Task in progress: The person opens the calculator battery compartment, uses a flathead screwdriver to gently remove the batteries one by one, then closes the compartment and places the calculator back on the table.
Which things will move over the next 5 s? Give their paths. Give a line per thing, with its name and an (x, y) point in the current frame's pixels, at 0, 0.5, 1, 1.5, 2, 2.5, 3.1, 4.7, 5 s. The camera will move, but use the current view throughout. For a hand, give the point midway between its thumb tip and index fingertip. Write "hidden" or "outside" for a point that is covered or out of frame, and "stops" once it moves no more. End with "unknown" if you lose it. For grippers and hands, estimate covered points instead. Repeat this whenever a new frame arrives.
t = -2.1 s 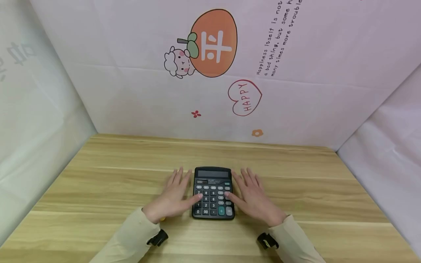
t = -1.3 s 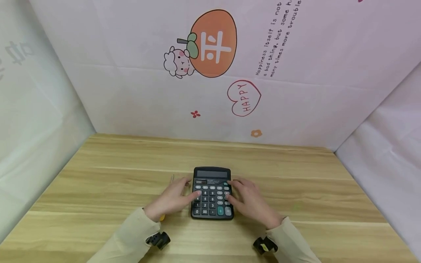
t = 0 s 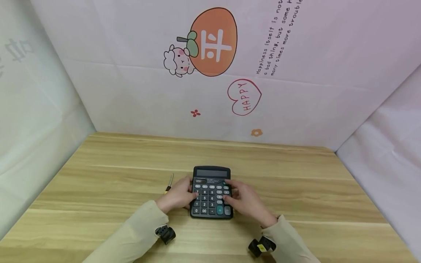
left hand: (202, 189) (202, 188) (202, 184) (203, 182) (201, 176) (201, 178) (204, 179) (213, 179) (213, 177)
right hand: (228, 189) (227, 189) (224, 186) (225, 184) (225, 182) (223, 182) (221, 183) (221, 179) (220, 179)

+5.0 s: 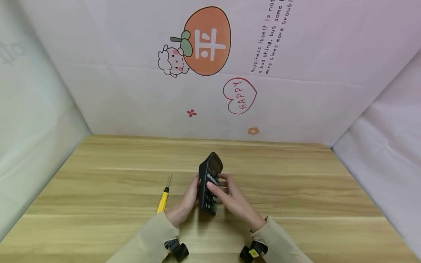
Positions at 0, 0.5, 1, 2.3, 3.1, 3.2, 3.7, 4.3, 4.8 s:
left hand: (210, 177) (209, 178) (210, 179) (204, 180) (200, 182) (200, 182) (199, 182) (199, 185) (199, 189)
right hand: (217, 178) (216, 179) (216, 177) (225, 176) (230, 177) (230, 177) (231, 180) (231, 186) (230, 189)

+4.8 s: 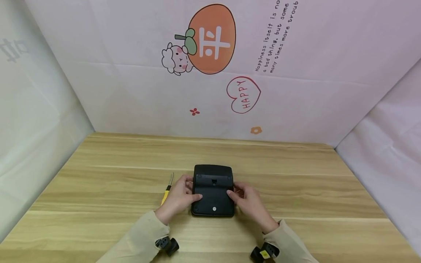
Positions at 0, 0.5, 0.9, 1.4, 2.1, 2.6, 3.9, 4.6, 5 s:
right hand: (233, 188) (232, 191) (232, 191) (231, 192) (231, 191) (221, 183) (214, 181) (214, 174) (214, 175)

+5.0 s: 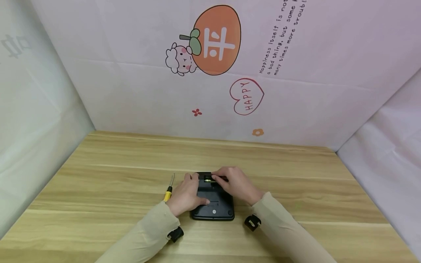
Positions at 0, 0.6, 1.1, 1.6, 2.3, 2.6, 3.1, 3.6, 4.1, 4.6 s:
black battery cover: (211, 177) (215, 176) (221, 176) (232, 176) (239, 176) (241, 176) (243, 177) (245, 179) (246, 183) (247, 184)
right hand: (216, 177) (218, 176) (223, 177) (229, 177) (236, 177) (239, 177) (244, 178) (246, 180) (248, 184) (249, 184)

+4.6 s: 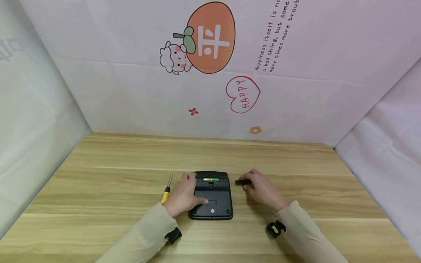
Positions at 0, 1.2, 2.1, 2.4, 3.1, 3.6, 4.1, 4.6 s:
black battery cover: (243, 183) (244, 184) (252, 183) stops
right hand: (247, 183) (243, 184) (232, 184) (230, 184) (226, 186) stops

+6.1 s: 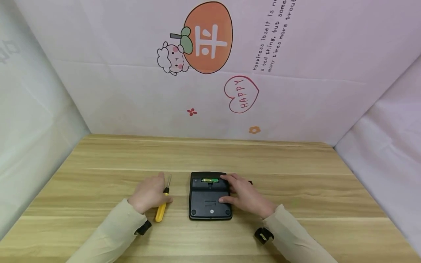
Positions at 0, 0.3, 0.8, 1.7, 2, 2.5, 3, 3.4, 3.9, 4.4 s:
yellow-handled screwdriver: (164, 198) (164, 198) (162, 197) (167, 181) (168, 177) (172, 176) (178, 175) (185, 174) (195, 177) (186, 173)
left hand: (172, 193) (172, 198) (170, 197) (174, 183) (177, 179) (182, 179) (188, 179) (190, 179) (193, 174) (192, 176)

